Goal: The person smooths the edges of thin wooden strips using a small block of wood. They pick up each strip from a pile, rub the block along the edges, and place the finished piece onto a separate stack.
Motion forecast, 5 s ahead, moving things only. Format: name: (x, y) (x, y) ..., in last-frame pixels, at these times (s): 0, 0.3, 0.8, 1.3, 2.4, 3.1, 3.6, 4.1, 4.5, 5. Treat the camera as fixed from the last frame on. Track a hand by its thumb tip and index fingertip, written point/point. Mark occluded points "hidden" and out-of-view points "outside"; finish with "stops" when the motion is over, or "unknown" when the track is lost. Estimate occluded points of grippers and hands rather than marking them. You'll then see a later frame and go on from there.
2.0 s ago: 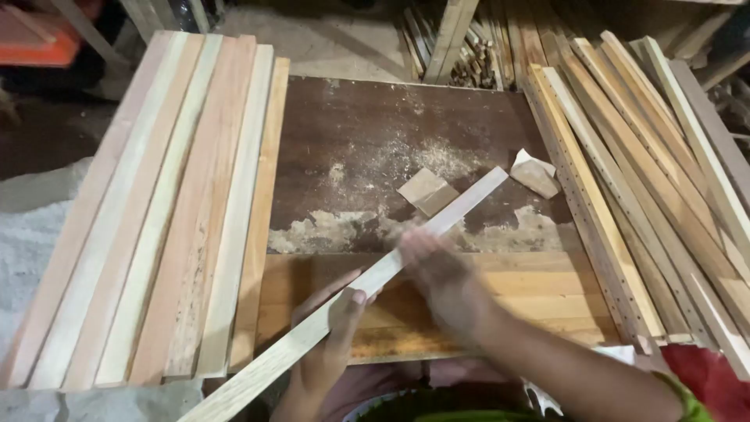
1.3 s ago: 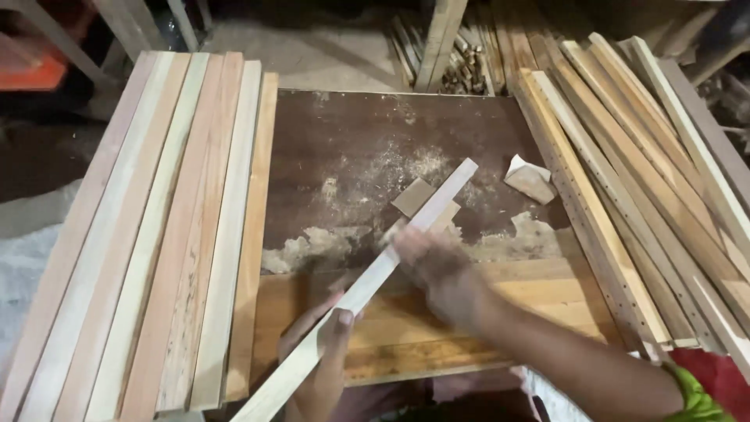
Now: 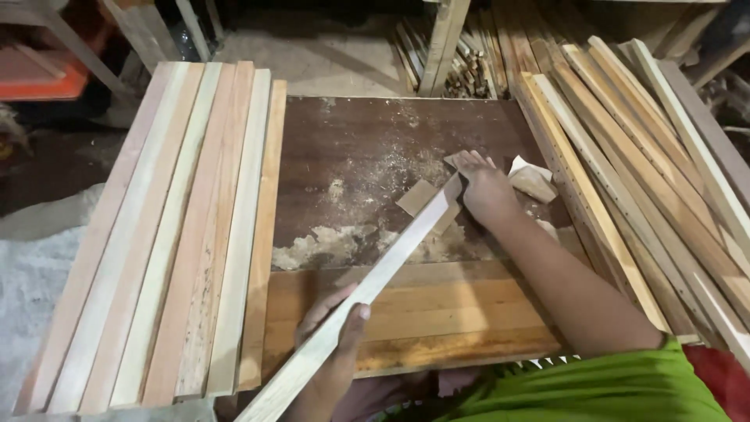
pale whitish wooden strip: (356, 302) (368, 299) (373, 305) (353, 302) (352, 299) (321, 282) (243, 205) (237, 197) (241, 213) (241, 213)
small brown sanding block: (458, 163) (375, 272) (376, 272) (484, 178) (432, 213) (347, 171) (235, 143) (211, 157) (230, 134) (491, 155)
left hand: (363, 311)/(356, 292) (373, 323)/(356, 307) (377, 326)/(368, 316) (336, 326)/(349, 310) (344, 314)/(349, 295) (290, 345)/(283, 300) (209, 372)/(200, 363) (225, 356)/(219, 344) (218, 353)/(220, 353) (480, 296)/(476, 289)
right hand: (475, 195)/(446, 168) (429, 302)/(367, 280) (422, 302)/(377, 281) (496, 202)/(487, 171) (467, 242)/(422, 207) (362, 188)/(359, 179) (254, 147)/(248, 139) (230, 161)/(233, 174) (250, 142)/(240, 148) (492, 176)/(496, 174)

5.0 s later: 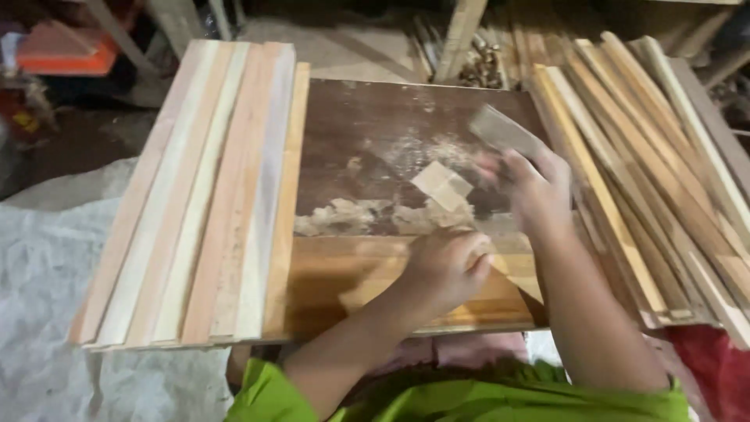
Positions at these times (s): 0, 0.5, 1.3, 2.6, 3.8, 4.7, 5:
yellow wooden strip: (598, 185) (598, 185) (599, 181) (403, 283) (381, 264) (372, 260) (375, 259)
small brown sanding block: (504, 131) (536, 185) (576, 254) (463, 167) (420, 205) (437, 183) (456, 163)
left hand: (489, 259)/(485, 253) (628, 209)/(595, 211) (632, 215)/(594, 211) (396, 283)/(409, 263) (380, 273)/(377, 256) (368, 266)/(369, 252) (370, 264)/(371, 252)
right hand: (504, 151)/(508, 150) (569, 262)/(592, 246) (572, 251)/(577, 247) (463, 156)/(463, 143) (442, 212)/(417, 222) (469, 217)/(440, 171) (461, 174)/(445, 180)

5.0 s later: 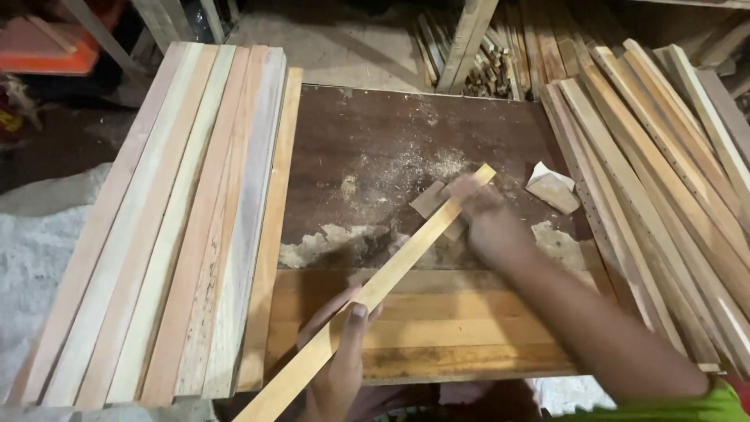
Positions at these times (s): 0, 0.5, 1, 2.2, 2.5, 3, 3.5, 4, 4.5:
yellow wooden strip: (366, 301) (364, 305) (362, 306) (390, 312) (387, 305) (379, 312) (383, 322) (387, 318) (385, 316)
small brown sanding block: (461, 188) (406, 233) (385, 265) (426, 238) (478, 181) (494, 181) (494, 184) (468, 202) (448, 203)
left hand: (360, 311)/(362, 291) (359, 313)/(361, 291) (354, 313)/(357, 294) (393, 337)/(388, 313) (385, 337)/(384, 314) (373, 336)/(380, 322) (378, 336)/(378, 315) (385, 333)/(384, 311) (385, 332)/(383, 308)
right hand: (466, 201)/(448, 206) (428, 260)/(410, 229) (411, 287)/(391, 271) (455, 267)/(422, 241) (510, 225)/(465, 184) (511, 213)/(481, 177) (516, 213)/(483, 178) (482, 217)/(450, 209) (467, 236)/(442, 212)

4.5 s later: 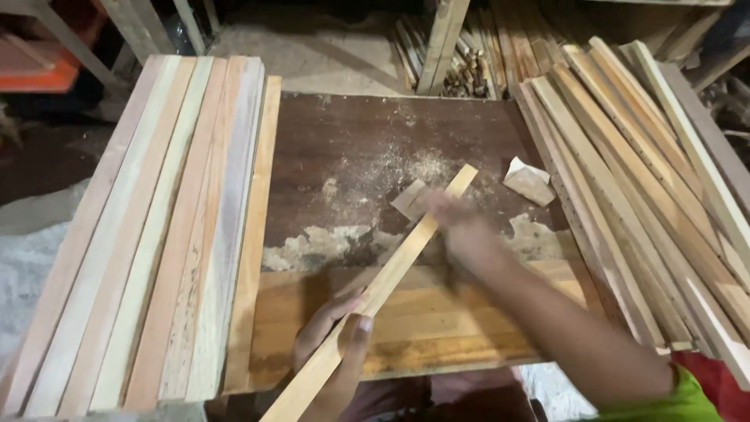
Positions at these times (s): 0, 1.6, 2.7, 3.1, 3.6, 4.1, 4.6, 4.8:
yellow wooden strip: (364, 309) (363, 313) (301, 303) (293, 218) (384, 261) (386, 314) (352, 291) (342, 299)
small brown sanding block: (427, 199) (423, 225) (476, 204) (469, 304) (453, 286) (447, 192) (418, 213) (375, 251)
left hand: (364, 324)/(363, 302) (375, 325)/(373, 319) (339, 308)/(329, 280) (393, 281)/(395, 274) (391, 292)/(404, 301) (377, 306)/(399, 303) (346, 293)/(352, 275) (335, 301)/(340, 285)
right hand: (446, 231)/(421, 208) (440, 242)/(428, 230) (478, 213)/(468, 198) (461, 308)/(452, 296) (461, 298)/(453, 283) (489, 227)/(445, 188) (459, 240)/(410, 217) (405, 267)/(372, 253)

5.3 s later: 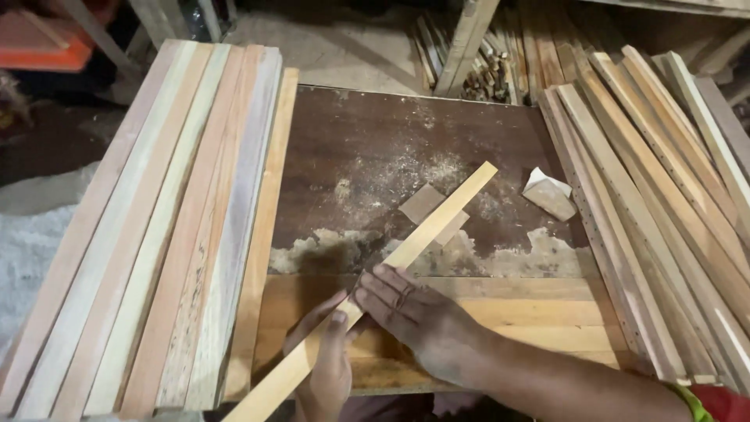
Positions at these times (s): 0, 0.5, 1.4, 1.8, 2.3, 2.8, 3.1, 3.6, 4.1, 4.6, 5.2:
yellow wooden strip: (353, 306) (355, 304) (355, 305) (372, 305) (377, 300) (373, 308) (365, 314) (368, 315) (374, 312) (372, 308) (369, 297)
small brown sanding block: (370, 285) (411, 223) (473, 166) (412, 249) (392, 264) (395, 258) (482, 182) (427, 236) (397, 271) (386, 280) (397, 257)
left hand: (341, 312)/(348, 294) (337, 311)/(343, 296) (347, 312)/(367, 326) (370, 324)/(364, 307) (375, 331)/(365, 316) (371, 331)/(363, 318) (365, 329)/(361, 316) (364, 334)/(363, 328) (366, 340)/(367, 330) (365, 335)/(365, 330) (354, 325)/(343, 307)
right hand: (385, 279)/(385, 307) (447, 257)/(419, 207) (491, 200)/(458, 162) (437, 243)/(412, 232) (417, 302)/(400, 254) (447, 284)/(399, 256) (509, 219)/(463, 185) (448, 259)/(423, 229) (429, 287)/(405, 274) (420, 313)/(394, 260) (457, 281)/(398, 257)

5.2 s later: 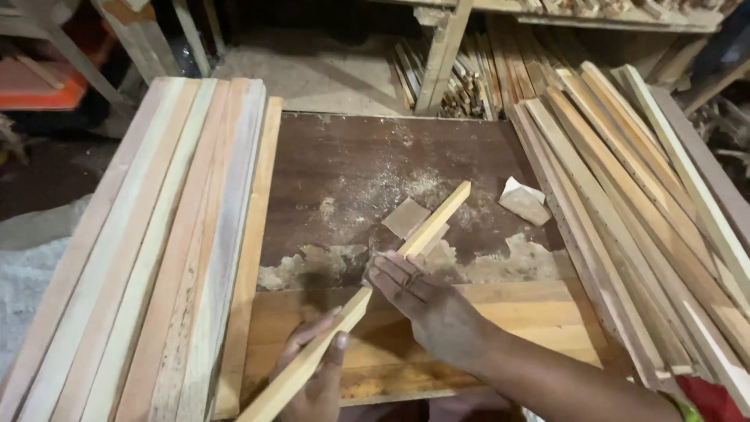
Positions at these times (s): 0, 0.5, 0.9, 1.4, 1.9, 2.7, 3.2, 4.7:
yellow wooden strip: (355, 308) (366, 323) (360, 323) (365, 329) (356, 336) (345, 338) (295, 301) (237, 241)
small brown sanding block: (380, 268) (388, 266) (466, 179) (470, 201) (406, 264) (470, 189) (313, 203) (283, 183)
left hand: (342, 336)/(331, 320) (360, 345)/(354, 328) (362, 348)/(353, 332) (370, 366)/(363, 354) (354, 348)/(350, 319) (349, 346)/(345, 315) (296, 321)/(279, 281) (250, 397)/(244, 382)
right hand: (438, 289)/(381, 268) (413, 299)/(384, 266) (497, 211)/(463, 186) (480, 229)/(463, 213) (436, 288)/(402, 267) (488, 211)/(465, 185) (309, 199)/(316, 206) (276, 216)/(274, 191)

